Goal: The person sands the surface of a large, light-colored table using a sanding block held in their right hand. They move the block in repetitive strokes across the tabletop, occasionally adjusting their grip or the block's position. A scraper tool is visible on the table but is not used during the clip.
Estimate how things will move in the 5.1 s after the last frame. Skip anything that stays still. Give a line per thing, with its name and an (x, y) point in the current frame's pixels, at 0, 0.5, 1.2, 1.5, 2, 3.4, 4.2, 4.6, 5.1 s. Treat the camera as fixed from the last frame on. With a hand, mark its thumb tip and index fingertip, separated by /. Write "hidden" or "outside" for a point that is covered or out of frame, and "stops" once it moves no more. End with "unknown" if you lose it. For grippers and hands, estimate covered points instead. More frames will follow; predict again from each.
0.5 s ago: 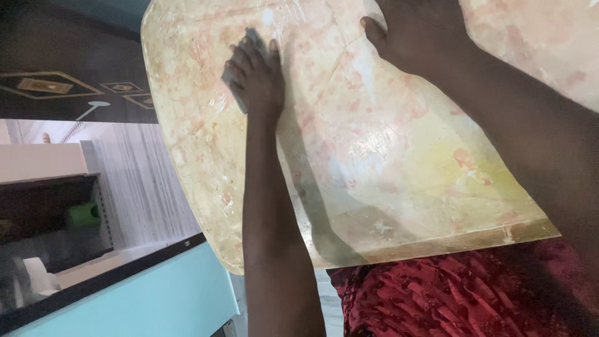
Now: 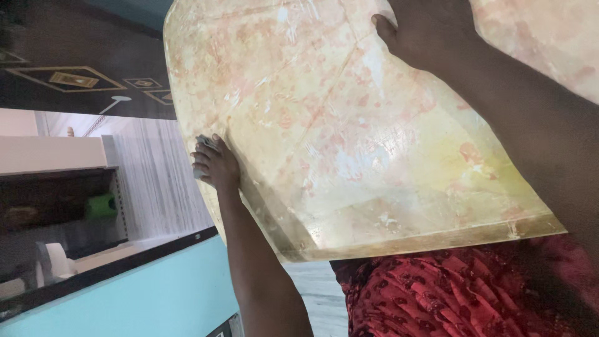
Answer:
dark gray folded cloth: (207, 156) (337, 77) (362, 68) outside (322, 54) outside outside (410, 164) (506, 7)
left hand: (218, 134)/(195, 144) (361, 66)/(330, 48) (279, 87)/(275, 76) (278, 88)/(272, 80) (284, 86)/(277, 77) (304, 80)/(280, 70) (305, 85)/(279, 76) (308, 86)/(282, 76) (309, 87)/(282, 75)

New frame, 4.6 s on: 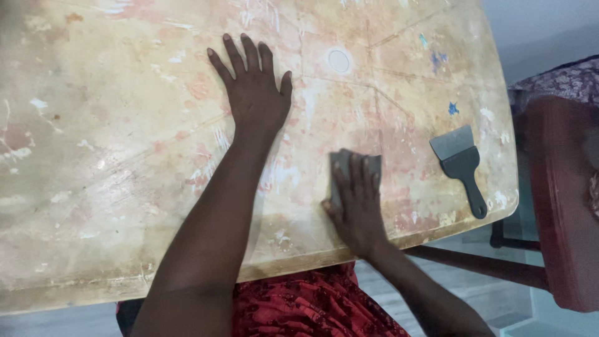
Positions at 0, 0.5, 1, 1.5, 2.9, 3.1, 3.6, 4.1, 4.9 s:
dark gray folded cloth: (356, 181) (408, 121) (362, 79) (344, 137) (420, 78) (322, 15) outside (437, 50) (319, 110)
left hand: (288, 74)/(259, 42) (290, 76)/(262, 42) (286, 67)/(260, 41) (283, 69)/(260, 39) (286, 71)/(263, 41) (286, 70)/(262, 40) (287, 69)/(258, 37) (286, 70)/(257, 39) (288, 70)/(280, 52)
right hand: (324, 204)/(339, 165) (387, 130)/(397, 106) (328, 85)/(350, 60) (324, 159)/(328, 125) (394, 56)/(416, 50) (303, 31)/(300, 8) outside (424, 36)/(436, 25) (357, 82)/(355, 68)

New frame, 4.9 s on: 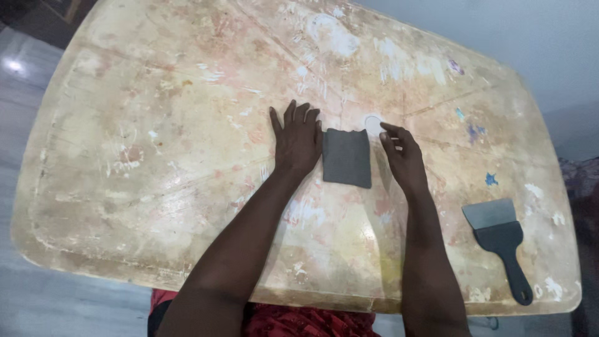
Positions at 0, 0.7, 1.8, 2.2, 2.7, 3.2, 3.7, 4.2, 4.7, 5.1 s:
dark gray folded cloth: (346, 158) (364, 142) (363, 131) (365, 134) (364, 135) (370, 132) (356, 133) (349, 136) (343, 194) (342, 211)
left hand: (319, 126)/(315, 112) (354, 127)/(350, 128) (335, 110)/(338, 115) (351, 126)/(353, 128) (353, 128)/(358, 126) (339, 115)/(344, 116) (300, 116)/(290, 85) (345, 152)/(342, 124) (310, 211)/(328, 186) (303, 211)/(302, 198)
right hand: (379, 136)/(380, 124) (378, 129)/(390, 118) (396, 122)/(394, 119) (378, 131)/(384, 119) (377, 132)/(379, 122) (398, 126)/(406, 114) (418, 135)/(421, 120) (350, 156)/(355, 129) (349, 222)/(353, 189) (352, 245)/(356, 208)

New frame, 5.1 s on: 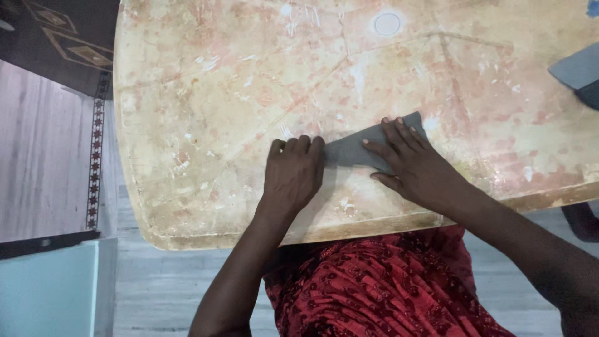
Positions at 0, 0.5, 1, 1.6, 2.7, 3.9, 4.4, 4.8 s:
dark gray folded cloth: (360, 147) (355, 154) (331, 113) (336, 126) (320, 105) (296, 165) (298, 159) (300, 159)
left hand: (314, 160)/(312, 148) (332, 173)/(334, 140) (312, 124)/(320, 93) (347, 137)/(339, 102) (282, 132)/(289, 106) (294, 191)/(271, 160) (280, 189)/(268, 159) (258, 189)/(261, 168)
right hand: (375, 179)/(368, 140) (391, 156)/(387, 138) (363, 110)/(347, 98) (349, 113)/(346, 112) (350, 128)/(329, 99) (307, 206)/(299, 163) (323, 190)/(316, 148) (346, 175)/(336, 157)

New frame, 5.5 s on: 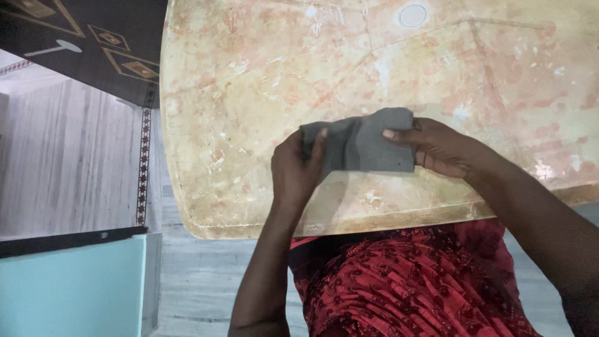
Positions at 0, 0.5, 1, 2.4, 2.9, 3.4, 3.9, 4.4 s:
dark gray folded cloth: (357, 142) (446, 86) (363, 164) outside (325, 29) outside (383, 139) (532, 83)
left hand: (327, 131)/(317, 145) (334, 84)/(331, 78) (336, 80)/(328, 60) (329, 80)/(307, 66) (326, 81)/(306, 65) stops
right hand: (391, 128)/(381, 128) (451, 87)/(453, 80) (363, 189)/(352, 151) outside (321, 40)/(320, 16) outside (381, 161)/(380, 122) (498, 97)/(525, 65)

